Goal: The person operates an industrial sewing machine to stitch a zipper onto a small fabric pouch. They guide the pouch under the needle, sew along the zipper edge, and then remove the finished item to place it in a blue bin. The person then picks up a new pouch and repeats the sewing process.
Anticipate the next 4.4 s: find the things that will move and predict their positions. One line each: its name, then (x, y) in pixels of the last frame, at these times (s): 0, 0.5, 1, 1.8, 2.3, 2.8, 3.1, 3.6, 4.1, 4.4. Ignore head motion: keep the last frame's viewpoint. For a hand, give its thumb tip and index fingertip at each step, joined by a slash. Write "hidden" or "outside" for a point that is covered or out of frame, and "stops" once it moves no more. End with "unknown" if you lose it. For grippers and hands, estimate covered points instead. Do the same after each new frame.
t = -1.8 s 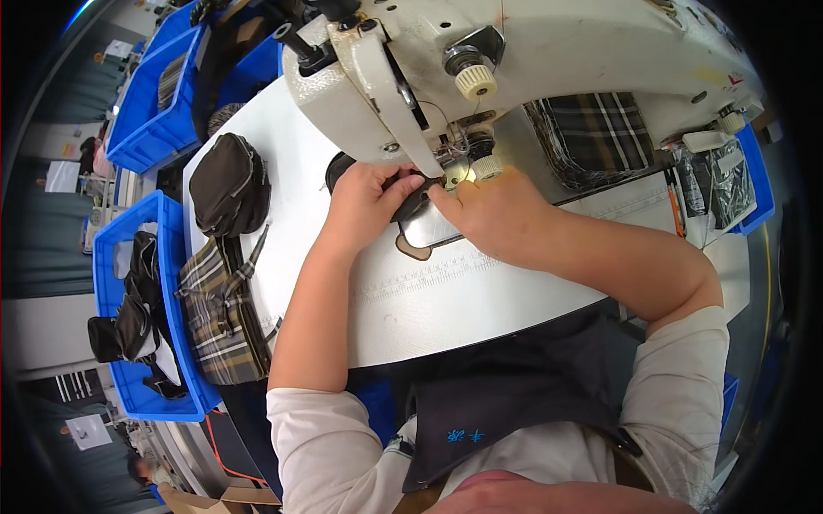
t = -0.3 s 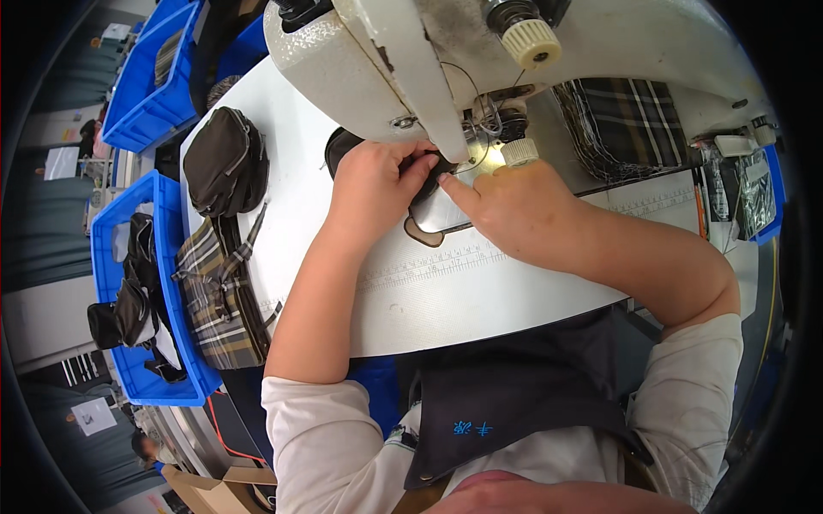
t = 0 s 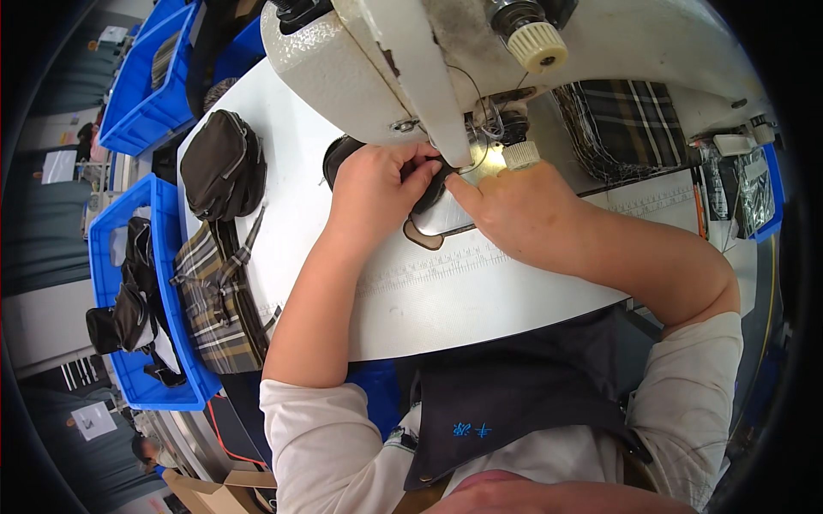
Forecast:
dark brown zippered fabric pouch: (382, 172) (378, 175) (379, 172) (381, 188) (381, 188) (387, 185) (391, 185) (392, 186) (403, 189) (403, 189)
left hand: (429, 168)/(431, 155) (425, 168)/(428, 153) (428, 163)/(422, 151) (421, 206)/(440, 174) (418, 201)/(447, 166) (431, 205)/(447, 168) (428, 197)/(443, 164) (434, 199)/(448, 166) (448, 204)/(454, 163) (446, 222)/(451, 165)
right hand: (489, 213)/(457, 178) (486, 208)/(457, 175) (486, 199)/(457, 171) (485, 207)/(475, 189) (483, 208)/(474, 185) (486, 209)/(476, 191) (484, 215)/(470, 196) (487, 213)/(478, 199) (498, 201)/(489, 192) (497, 205)/(490, 196)

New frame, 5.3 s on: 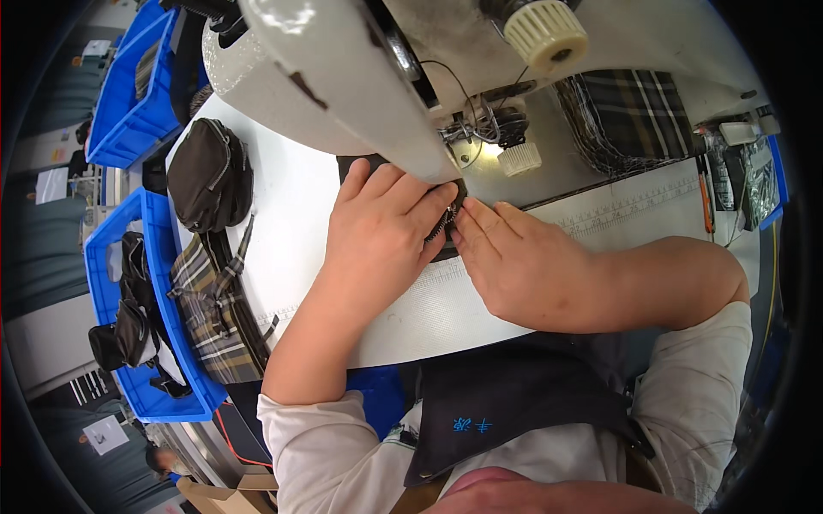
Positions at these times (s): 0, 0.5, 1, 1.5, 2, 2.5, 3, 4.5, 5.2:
dark brown zippered fabric pouch: (400, 203) (400, 199) (389, 180) (390, 180) (389, 181) (391, 190) (390, 192) (385, 175) (386, 175)
left hand: (425, 229)/(448, 191) (431, 230)/(453, 188) (435, 192)/(440, 154) (397, 182)/(409, 171) (415, 183)/(411, 175) (431, 197)/(439, 180) (436, 206)/(448, 188) (428, 190)/(446, 173) (421, 193)/(446, 171)
right hand: (492, 261)/(474, 229) (495, 261)/(473, 228) (479, 232)/(469, 201) (488, 233)/(468, 199) (475, 239)/(462, 216) (480, 245)/(468, 222) (486, 254)/(469, 228) (477, 239)/(466, 217) (480, 241)/(475, 226)

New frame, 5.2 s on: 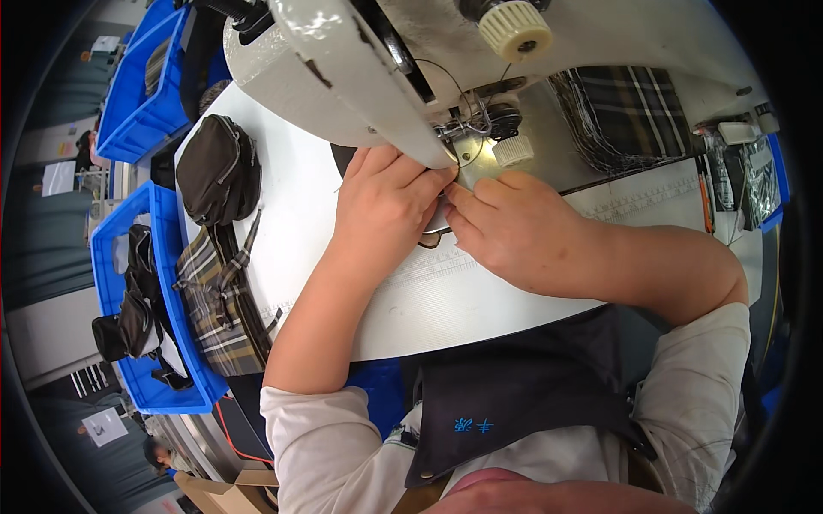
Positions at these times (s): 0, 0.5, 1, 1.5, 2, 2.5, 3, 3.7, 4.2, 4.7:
dark brown zippered fabric pouch: (391, 172) (389, 170) (375, 170) (376, 172) (379, 179) (384, 189) (378, 186) (379, 178) stops
left hand: (425, 190)/(449, 169) (427, 190)/(453, 168) (427, 182)/(450, 153) (418, 172)/(427, 148) (403, 193)/(425, 168) (422, 211)/(425, 163) (421, 185)/(443, 161) (425, 189)/(444, 163) (425, 180)/(442, 153) (421, 178)/(442, 158)
right hand: (481, 238)/(477, 224) (479, 235)/(475, 221) (477, 222)/(466, 203) (462, 249)/(434, 202) (466, 257)/(443, 216) (460, 246)/(457, 222) (457, 245)/(449, 223) (464, 262)/(443, 225) stops

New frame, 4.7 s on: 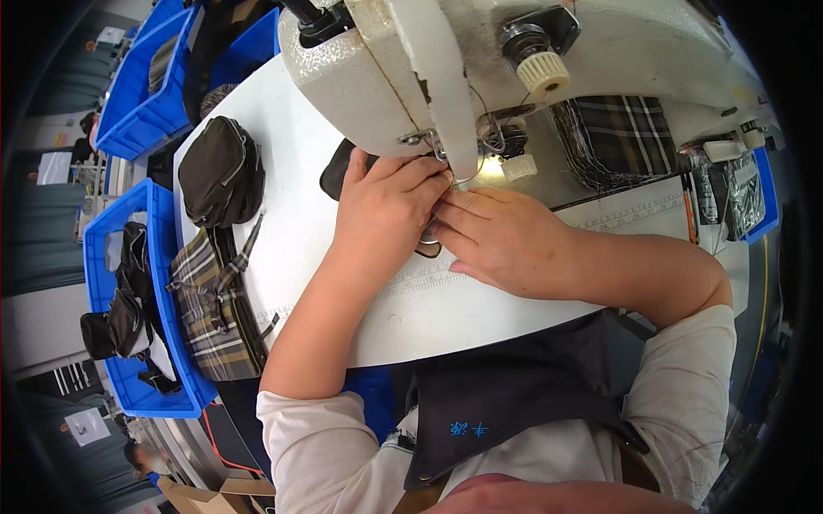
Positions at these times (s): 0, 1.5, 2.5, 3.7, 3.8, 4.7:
dark brown zippered fabric pouch: (382, 184) (390, 195) (394, 210) (397, 203) stops
left hand: (423, 191)/(444, 173) (432, 205)/(453, 181) (438, 227)/(450, 203) (440, 217)/(452, 199) (440, 217)/(452, 199) (444, 208)/(453, 187)
right hand: (465, 273)/(443, 233) (464, 251)/(464, 232) (486, 269)/(476, 244) (484, 259)/(473, 226) (484, 260)/(474, 227) (483, 262)/(466, 226)

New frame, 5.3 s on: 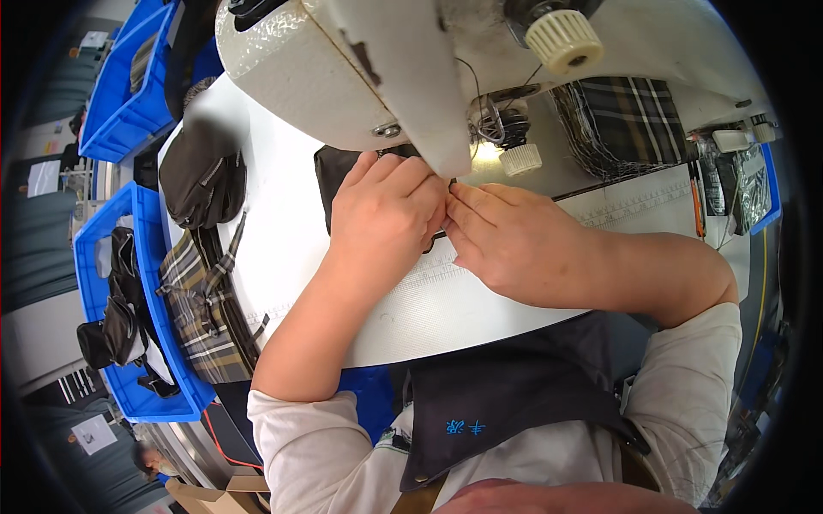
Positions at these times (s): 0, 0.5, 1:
dark brown zippered fabric pouch: (382, 191) (378, 181) (372, 170)
left hand: (431, 197)/(439, 180) (433, 182)/(441, 165) (422, 169)/(422, 157)
right hand: (479, 246)/(470, 223) (471, 248)/(453, 210) (454, 235)/(445, 199)

